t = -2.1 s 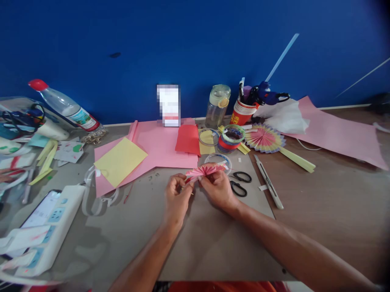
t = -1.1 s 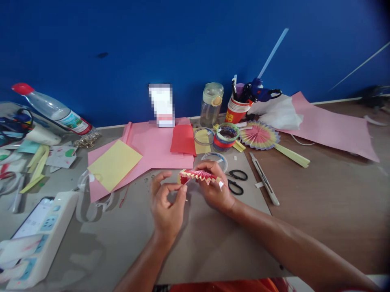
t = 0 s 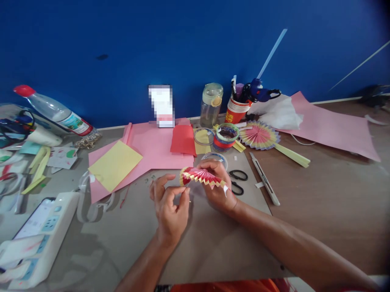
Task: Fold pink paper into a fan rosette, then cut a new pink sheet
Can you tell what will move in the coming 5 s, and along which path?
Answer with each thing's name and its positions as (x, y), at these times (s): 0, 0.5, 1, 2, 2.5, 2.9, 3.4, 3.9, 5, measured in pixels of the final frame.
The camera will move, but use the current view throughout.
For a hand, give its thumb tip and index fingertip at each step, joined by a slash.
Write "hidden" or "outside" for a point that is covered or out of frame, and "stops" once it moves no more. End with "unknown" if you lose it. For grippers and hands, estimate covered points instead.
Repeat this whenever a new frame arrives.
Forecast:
pink pleated paper fan: (202, 177) (203, 175) (204, 175) (208, 167) (205, 169) (204, 169) (206, 167) (197, 168) (201, 168)
left hand: (185, 188)/(185, 191) (180, 180)/(179, 184) (182, 177)/(179, 179) (172, 174)/(169, 178) (185, 178)/(188, 173) (188, 184)/(186, 177) (187, 185)/(182, 172) (179, 184)/(179, 176) (189, 188)/(194, 184)
right hand: (199, 177)/(202, 169) (201, 177)/(201, 168) (199, 174)/(202, 169) (203, 167)/(207, 164) (197, 171)/(202, 168) (198, 171)/(201, 169) (197, 172)/(198, 172) (194, 180)/(192, 177) (195, 184)/(191, 187)

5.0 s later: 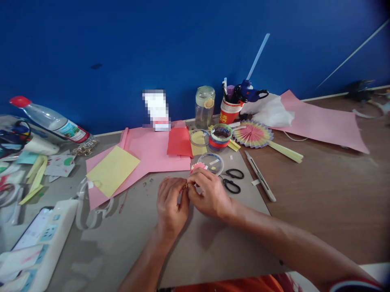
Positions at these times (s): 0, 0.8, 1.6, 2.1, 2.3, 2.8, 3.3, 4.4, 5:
pink pleated paper fan: (196, 169) (195, 168) (194, 170) (192, 171) (193, 169) (190, 173) (186, 182) (187, 176) (187, 172)
left hand: (186, 189)/(191, 185) (183, 188)/(185, 186) (179, 186)/(178, 186) (180, 187)/(180, 186) (182, 188)/(181, 186) (179, 187)/(177, 186) (172, 185)/(172, 185) (178, 187)/(176, 188) (183, 190)/(183, 187)
right hand: (192, 185)/(187, 188) (191, 182)/(191, 185) (194, 176)/(196, 181) (190, 181)/(191, 185) (189, 184)/(189, 188) (191, 182)/(192, 186) (193, 175)/(196, 180) (188, 187)/(189, 190) (188, 186)/(188, 189)

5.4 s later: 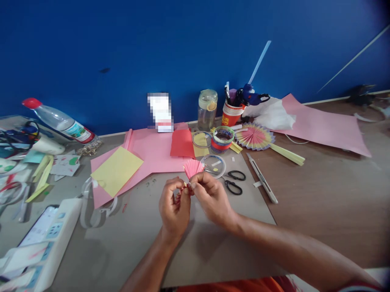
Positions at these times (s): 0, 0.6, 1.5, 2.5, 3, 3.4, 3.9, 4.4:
pink pleated paper fan: (192, 172) (191, 172) (186, 193) (189, 200) (191, 199) (192, 199) (191, 168) (188, 165)
left hand: (186, 189)/(184, 188) (184, 189)/(182, 184) (176, 181)/(177, 182) (182, 187)/(183, 188) unknown
right hand: (193, 184)/(194, 189) (192, 187)/(184, 188) (189, 185)/(182, 189) (191, 193)/(187, 202) (202, 180)/(196, 176) (194, 191)/(187, 197) (194, 195)/(188, 201) (194, 195)/(188, 200)

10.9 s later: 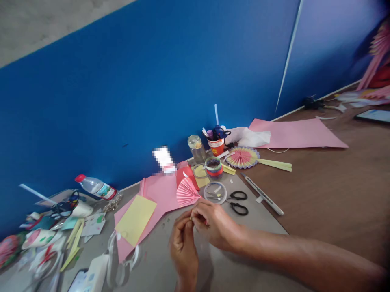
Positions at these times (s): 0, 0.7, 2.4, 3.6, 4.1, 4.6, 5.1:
pink pleated paper fan: (188, 195) (188, 195) (189, 202) (195, 210) (197, 210) (194, 212) (193, 210)
left hand: (190, 221)/(191, 219) (189, 221)/(191, 219) (181, 217)/(184, 218) (180, 219)/(180, 217) (184, 219)/(182, 220) (182, 215)/(182, 220) (181, 215)/(181, 220)
right hand: (197, 216)/(198, 223) (199, 218)/(200, 223) (198, 219)/(197, 222) (208, 193)/(204, 195) (203, 208)/(204, 206) (199, 212)/(197, 212) (197, 209)/(194, 207)

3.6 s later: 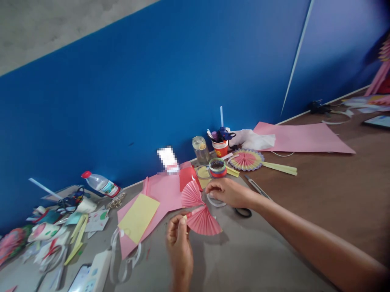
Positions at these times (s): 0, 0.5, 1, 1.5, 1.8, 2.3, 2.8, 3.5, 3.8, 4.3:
right hand: (212, 193)/(209, 196) (207, 208)/(208, 206) (203, 212)/(201, 212) (202, 209)/(199, 207) (204, 210)/(201, 209) (204, 210)/(198, 210) (206, 210)/(202, 211) (200, 212)/(200, 211) stops

